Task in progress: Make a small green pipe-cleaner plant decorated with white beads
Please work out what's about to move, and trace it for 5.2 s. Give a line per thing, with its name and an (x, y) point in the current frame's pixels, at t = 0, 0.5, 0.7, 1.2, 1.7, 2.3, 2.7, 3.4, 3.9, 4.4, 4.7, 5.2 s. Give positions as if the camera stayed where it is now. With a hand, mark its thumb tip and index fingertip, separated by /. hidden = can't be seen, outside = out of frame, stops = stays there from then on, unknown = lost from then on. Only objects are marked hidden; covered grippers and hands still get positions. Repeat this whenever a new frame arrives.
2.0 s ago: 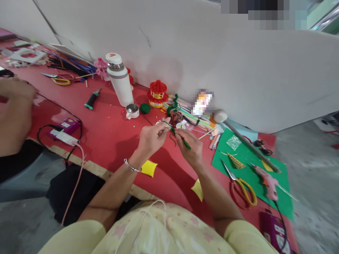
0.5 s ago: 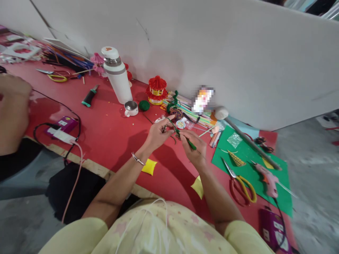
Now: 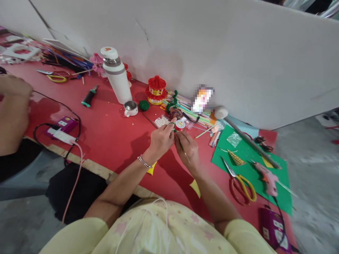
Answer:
green-handled crochet hook: (181, 143) (182, 147) (182, 148) (187, 143) (193, 147) (197, 149) (194, 151) (189, 156) (193, 155) (196, 158) (199, 158) (208, 152)
small green crocheted yarn piece: (174, 130) (175, 131) (175, 131) (182, 133) (184, 132) (187, 132) (182, 134) (182, 137) (180, 143) (177, 143) (178, 145) (181, 145)
left hand: (170, 131)/(176, 119) (173, 133)/(176, 122) (173, 132)/(178, 126) (166, 126)/(169, 113) (170, 130)/(164, 109) (174, 133)/(180, 137) (184, 135)/(181, 121) (182, 136)/(177, 120) (179, 141)/(183, 127) (176, 139)/(177, 127) (176, 141)/(177, 130) (180, 141)/(182, 133)
right hand: (176, 140)/(172, 133) (178, 141)/(174, 134) (178, 142)/(174, 134) (183, 138)/(180, 135) (187, 140)/(184, 135) (190, 141)/(187, 135) (186, 143)/(183, 137) (182, 147)/(181, 142) (181, 153)/(181, 150) (183, 153)/(179, 148) (186, 154)/(181, 149) (196, 148)/(190, 145)

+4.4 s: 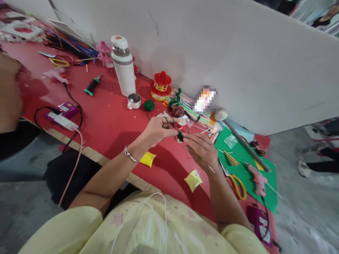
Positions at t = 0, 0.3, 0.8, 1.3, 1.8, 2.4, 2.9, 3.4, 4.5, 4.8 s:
green-handled crochet hook: (198, 152) (201, 151) (209, 147) (206, 147) (203, 146) (205, 148) (205, 150) (206, 150) (202, 147) (205, 146)
small green crocheted yarn piece: (180, 137) (181, 138) (184, 138) (183, 136) (182, 139) (178, 142) (175, 143) (173, 143) (185, 139) (187, 137)
left hand: (180, 133)/(181, 121) (179, 134)/(181, 125) (183, 134)/(186, 127) (184, 133)/(185, 124) (185, 136)/(187, 125) (181, 140)/(187, 131) (176, 142)/(186, 133) (175, 142)/(187, 137) (188, 139)/(187, 124) (188, 139)/(187, 132)
right hand: (184, 147)/(182, 141) (188, 147)/(184, 142) (198, 142)/(193, 139) (196, 142)/(191, 136) (194, 146)/(191, 138) (195, 151)/(192, 142) (191, 154)/(189, 144) (194, 155)/(188, 146) (195, 145)/(191, 138) (200, 141)/(194, 136)

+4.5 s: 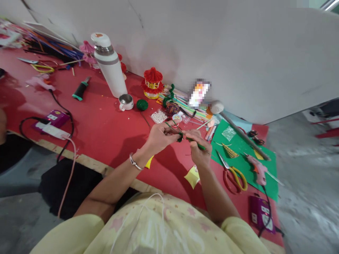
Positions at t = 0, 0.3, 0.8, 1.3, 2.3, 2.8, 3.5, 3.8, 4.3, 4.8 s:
green-handled crochet hook: (198, 145) (201, 143) (197, 139) (197, 141) (204, 140) (198, 146) (192, 148) (190, 145) (189, 143) (192, 141)
small green crocheted yarn piece: (180, 138) (182, 136) (183, 132) (182, 137) (178, 136) (177, 134) (177, 133) (177, 134) (176, 133) (174, 133)
left hand: (183, 138)/(181, 122) (183, 138)/(182, 130) (182, 132)/(182, 126) (185, 134)/(181, 123) (180, 134)/(179, 123) (178, 132)/(177, 123) (179, 131)/(177, 124) (180, 131)/(178, 123) (179, 129)/(176, 119) (177, 130)/(177, 122)
right hand: (190, 143)/(186, 136) (195, 138)/(189, 134) (198, 135)/(191, 131) (197, 137)/(190, 133) (197, 137)/(191, 134) (187, 143)/(184, 137) (180, 144)/(178, 136) (178, 144)/(178, 136) (177, 141)/(177, 132) (177, 142)/(176, 134)

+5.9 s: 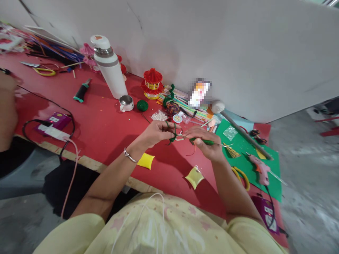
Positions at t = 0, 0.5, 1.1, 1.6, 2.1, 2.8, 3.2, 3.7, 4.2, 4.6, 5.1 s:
green-handled crochet hook: (204, 142) (203, 139) (206, 145) (205, 149) (206, 147) (198, 137) (195, 131) (192, 128) (191, 128) (187, 130) (188, 130)
small green crocheted yarn piece: (172, 139) (173, 142) (169, 142) (167, 141) (167, 139) (179, 134) (177, 127) (177, 130) (178, 129) (175, 129) (176, 130)
left hand: (176, 136)/(181, 129) (178, 139)/(182, 130) (174, 139)/(183, 131) (171, 140)/(183, 134) (170, 138)/(182, 134) (183, 133)/(182, 121) (179, 131)/(178, 120) (179, 135)/(177, 121) (176, 134)/(174, 124) (178, 131)/(174, 125) (176, 134)/(173, 124)
right hand: (194, 141)/(186, 139) (198, 136)/(189, 135) (193, 150)/(188, 140) (188, 153)/(184, 144) (190, 150)/(184, 143) (190, 136)/(184, 129) (193, 127)/(185, 126) (179, 127)/(182, 124) (180, 124)/(182, 123) (176, 126)/(178, 125) (178, 125)/(180, 124)

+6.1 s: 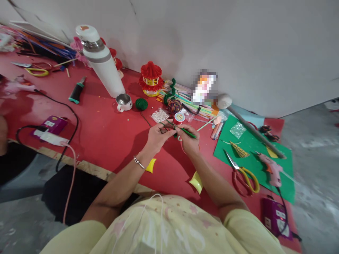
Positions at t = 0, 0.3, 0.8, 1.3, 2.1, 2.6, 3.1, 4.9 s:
green-handled crochet hook: (189, 133) (187, 133) (186, 135) (186, 135) (194, 134) (188, 131) (189, 129) (193, 154)
small green crocheted yarn piece: (176, 134) (174, 131) (171, 133) (169, 135) (163, 140) (163, 140) (164, 139) (162, 142)
scissors with red and yellow handles: (240, 172) (240, 172) (240, 172) (240, 172) (240, 172) (240, 172) (240, 172) (246, 177)
left hand: (177, 130)/(173, 123) (175, 129)/(171, 122) (174, 131)/(170, 124) (174, 132)/(173, 125) (168, 137)/(173, 132) (171, 136)/(169, 133) (174, 135)/(173, 129) (155, 136)/(155, 136)
right hand: (177, 129)/(178, 127) (180, 128)/(175, 126) (178, 131)/(174, 129) (177, 132)/(174, 127) (184, 140)/(179, 134) (189, 128)/(182, 129) (192, 123)/(186, 124) (237, 178)/(235, 161)

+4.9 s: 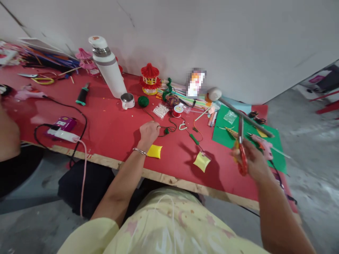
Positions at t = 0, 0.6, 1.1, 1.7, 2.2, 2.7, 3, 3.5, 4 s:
scissors with red and yellow handles: (240, 146) (176, 142) (177, 137) (179, 137) (178, 137) (179, 136) (179, 135) (181, 131) (217, 136)
left hand: (159, 128)/(159, 128) (161, 125)/(163, 125) (164, 126)/(164, 127) (168, 126)/(166, 119) (170, 125)/(170, 125) (169, 124)/(168, 128) (168, 124)/(170, 127) (169, 126)/(170, 130) (166, 119)/(164, 121)
right hand: (233, 148)/(231, 137) (175, 133)/(174, 147) (176, 130)/(171, 143) (179, 128)/(176, 142) (180, 128)/(170, 140) (182, 128)/(170, 138) (181, 128)/(170, 137) (183, 127)/(170, 136) (216, 138)/(223, 132)

